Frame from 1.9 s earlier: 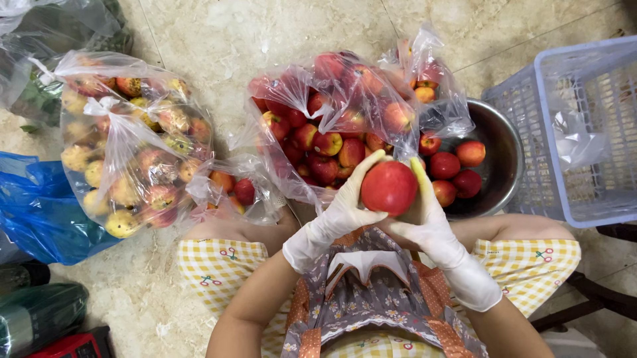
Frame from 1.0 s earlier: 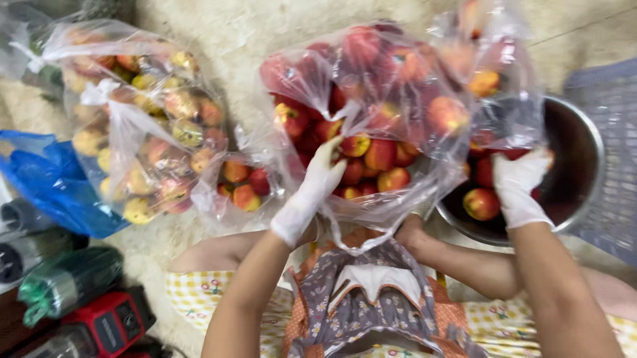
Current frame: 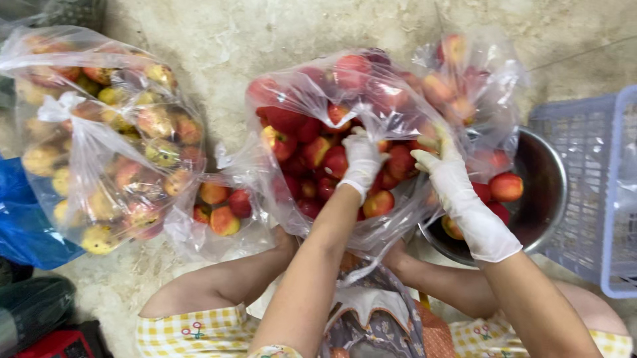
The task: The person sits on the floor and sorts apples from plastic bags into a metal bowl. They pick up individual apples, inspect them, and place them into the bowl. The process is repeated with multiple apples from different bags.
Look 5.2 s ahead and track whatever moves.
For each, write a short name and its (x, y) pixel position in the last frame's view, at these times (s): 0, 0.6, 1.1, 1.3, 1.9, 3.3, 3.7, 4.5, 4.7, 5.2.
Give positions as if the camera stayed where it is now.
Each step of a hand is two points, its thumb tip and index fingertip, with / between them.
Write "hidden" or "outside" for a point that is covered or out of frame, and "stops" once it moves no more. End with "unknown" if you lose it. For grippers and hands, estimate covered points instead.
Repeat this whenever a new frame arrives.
red and yellow apple: (362, 145) (415, 205) (499, 341) outside outside hidden hidden hidden hidden hidden
red and yellow apple with sticker: hidden hidden hidden hidden hidden hidden (345, 151) (392, 236) (417, 296) (405, 302)
large clear bag of red apples: (343, 149) (353, 137) stops
left hand: (390, 158)/(364, 125) (427, 239)/(390, 207) outside/(488, 296) outside/(490, 324) outside (325, 175)/(327, 163) (303, 187)/(308, 176) (331, 209)/(336, 191) (358, 248)/(376, 227) (370, 255)/(411, 266)
right hand: (419, 151)/(435, 120) (466, 185)/(433, 171) outside/(572, 352) outside outside (557, 301)/(578, 266) (343, 173)/(365, 130) (410, 233)/(396, 187) (420, 319)/(406, 244) outside/(443, 269)

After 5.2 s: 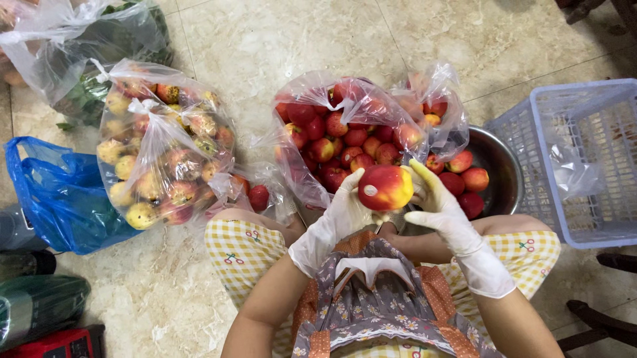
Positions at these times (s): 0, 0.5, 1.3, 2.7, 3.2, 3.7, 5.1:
red and yellow apple with sticker: (385, 187) (437, 169) (425, 192) stops
orange-red apple: hidden hidden (374, 173) (249, 216) stops
streaked red-orange apple: hidden hidden (305, 109) (305, 109) (304, 107) (337, 164) (421, 188)
left hand: (359, 170)/(390, 182) (343, 180)/(342, 169) (363, 228)/(350, 216) (213, 210)/(213, 200) (230, 201)/(232, 196) (303, 181)/(281, 133) (413, 199)/(418, 165)
right hand: (405, 217)/(409, 158) (441, 164)/(446, 163) (354, 159)/(377, 149) (245, 200)/(243, 189) (291, 119)/(309, 89) (352, 136)/(331, 153) (458, 194)/(437, 166)

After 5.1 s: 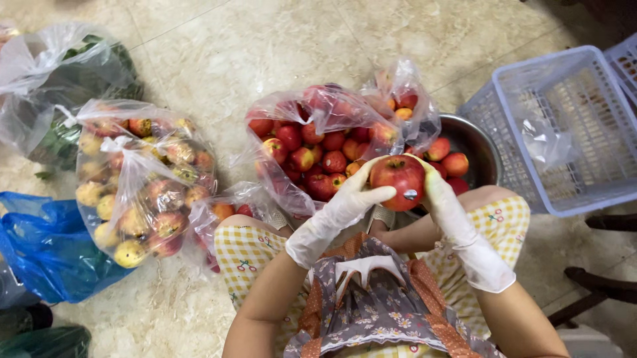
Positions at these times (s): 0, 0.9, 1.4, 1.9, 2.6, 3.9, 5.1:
streaked red-orange apple: (397, 182) (420, 194) (426, 197) (515, 209) outside hidden hidden
dark red apple with sticker: hidden hidden hidden hidden hidden (322, 174) (403, 186)
large clear bag of red apples: (318, 149) (318, 149) (318, 149) (318, 149) (318, 149) (328, 135) (331, 153)
left hand: (389, 192)/(390, 160) (427, 224)/(418, 164) (428, 224)/(421, 174) (424, 193)/(413, 145) (389, 168)/(378, 128) (295, 169)/(290, 156) (403, 211)/(395, 160)
right hand: (427, 180)/(407, 158) (446, 203)/(436, 166) (457, 201)/(439, 169) (579, 205)/(515, 184) outside (318, 176)/(325, 168) (398, 207)/(418, 161)

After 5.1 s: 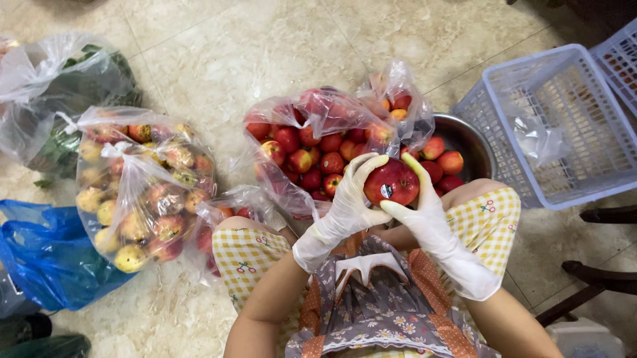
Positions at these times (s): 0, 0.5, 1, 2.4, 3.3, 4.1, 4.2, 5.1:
dark red apple with sticker: (391, 184) (407, 186) (401, 189) outside hidden hidden hidden hidden
yellow and red apple with sticker: (272, 154) (272, 154) (272, 154) (272, 154) (272, 154) (276, 165) (287, 167) (357, 191)
left hand: (392, 210)/(381, 159) (399, 224)/(386, 155) (395, 220)/(389, 164) (387, 194)/(371, 145) (347, 188)/(343, 175) (316, 219)/(294, 210) (319, 219)/(296, 208) (340, 177)/(356, 170)
right hand: (386, 206)/(406, 159) (388, 212)/(428, 166) (409, 215)/(417, 168) outside (507, 214)/(518, 192) (281, 181)/(276, 154) (289, 168)/(287, 157) (404, 188)/(383, 191)

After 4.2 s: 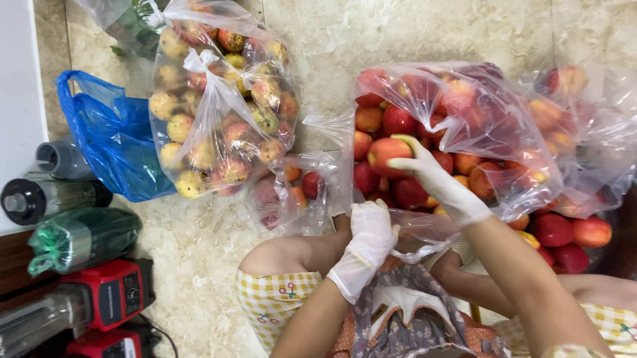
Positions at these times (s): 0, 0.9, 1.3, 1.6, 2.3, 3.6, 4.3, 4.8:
yellow and red apple with sticker: (390, 157) (514, 312) (519, 305) (542, 298) (563, 260) stops
red apple with yellow patch: hidden hidden hidden hidden hidden (438, 204) (500, 262) (511, 269)
large clear bag of red apples: (450, 147) (428, 158) stops
left hand: (398, 229)/(375, 201) (485, 250)/(506, 240) (490, 249)/(502, 238) (485, 259)/(497, 240) (408, 211)/(409, 195) (431, 242)/(412, 172) (494, 310)/(495, 233) (493, 268)/(501, 236)
right hand: (392, 162)/(392, 138) (561, 291)/(513, 259) (556, 289)/(526, 249) (564, 265)/(522, 241) (548, 244)/(580, 251) (433, 217)/(425, 195) (556, 241)/(486, 234) (565, 257)/(493, 244)

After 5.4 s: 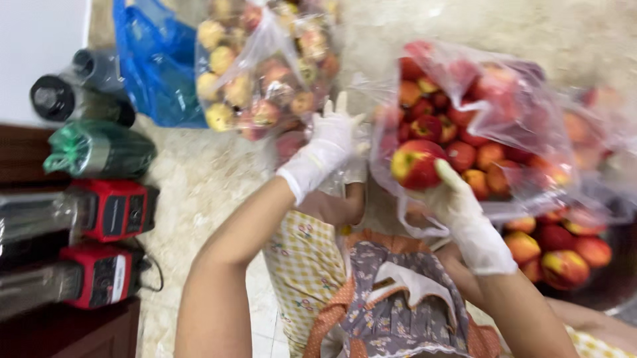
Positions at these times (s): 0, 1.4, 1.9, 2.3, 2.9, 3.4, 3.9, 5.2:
glossy red apple: hidden (437, 138) (498, 219) (526, 238) (613, 255) (551, 248) stops
red-orange apple: hidden hidden hidden hidden hidden hidden (426, 173) (546, 284)
large clear bag of red apples: (473, 134) (473, 134) (473, 134) (473, 134) (473, 134) (456, 153) (470, 151) (505, 192)
small clear bag of apples: (309, 154) (315, 153) (292, 160) stops
left hand: (369, 150)/(365, 121) (308, 144)/(304, 130) (488, 259)/(524, 188) (504, 199)/(526, 235) (493, 243)/(488, 209) (427, 243)/(433, 239) (416, 253)/(430, 234) (526, 287)/(558, 245)
right hand: (442, 164)/(418, 152) (463, 133)/(443, 126) (528, 198)/(468, 206) (609, 254)/(556, 223) outside/(624, 243) (539, 239)/(568, 248) (411, 180)/(439, 159) (532, 330)/(585, 285)

